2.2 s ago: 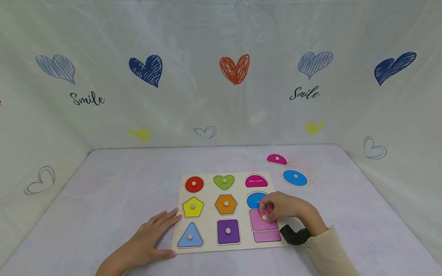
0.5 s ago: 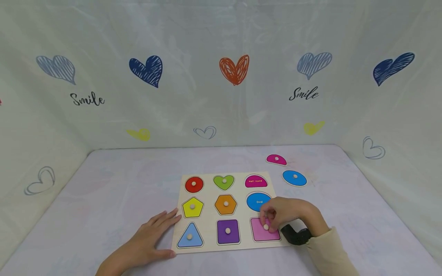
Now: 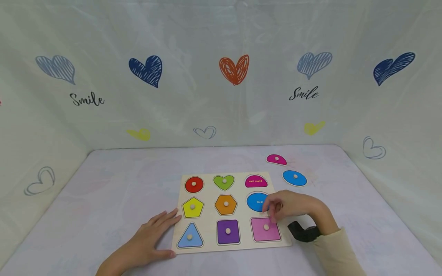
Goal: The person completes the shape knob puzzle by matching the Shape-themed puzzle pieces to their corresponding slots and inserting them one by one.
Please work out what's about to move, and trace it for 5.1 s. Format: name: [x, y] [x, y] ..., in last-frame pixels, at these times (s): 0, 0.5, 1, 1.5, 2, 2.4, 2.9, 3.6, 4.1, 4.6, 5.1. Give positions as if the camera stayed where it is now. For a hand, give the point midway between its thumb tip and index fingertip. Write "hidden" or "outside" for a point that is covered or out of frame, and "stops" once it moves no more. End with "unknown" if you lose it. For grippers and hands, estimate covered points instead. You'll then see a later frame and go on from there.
right hand: [267, 220] [276, 195] [287, 178] [294, 172] [295, 176] [296, 178] [295, 179] [295, 179] [295, 177] [293, 177] [288, 174]

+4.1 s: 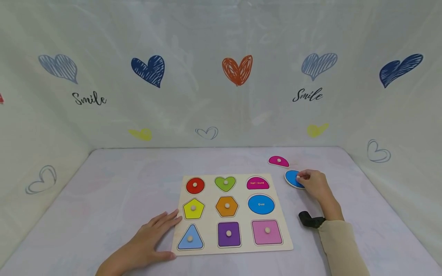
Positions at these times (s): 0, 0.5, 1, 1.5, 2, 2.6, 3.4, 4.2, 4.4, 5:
blue oval puzzle piece: [297, 179] [295, 178] [290, 177] [280, 180] [265, 190] [261, 200] stops
right hand: [298, 180] [296, 179] [290, 177] [280, 180] [265, 191] [259, 201] [259, 205] [259, 204] [259, 204] [263, 193]

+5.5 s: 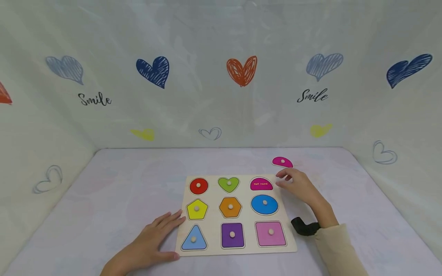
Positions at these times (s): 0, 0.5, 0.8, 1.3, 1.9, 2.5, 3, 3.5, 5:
magenta half-round puzzle piece: [282, 163] [282, 163] [282, 163] [281, 161] [282, 162] [281, 162] [273, 169] [265, 174] [260, 183]
right hand: [276, 181] [282, 167] [281, 162] [281, 160] [281, 162] [281, 162] [273, 170] [264, 174] [258, 185]

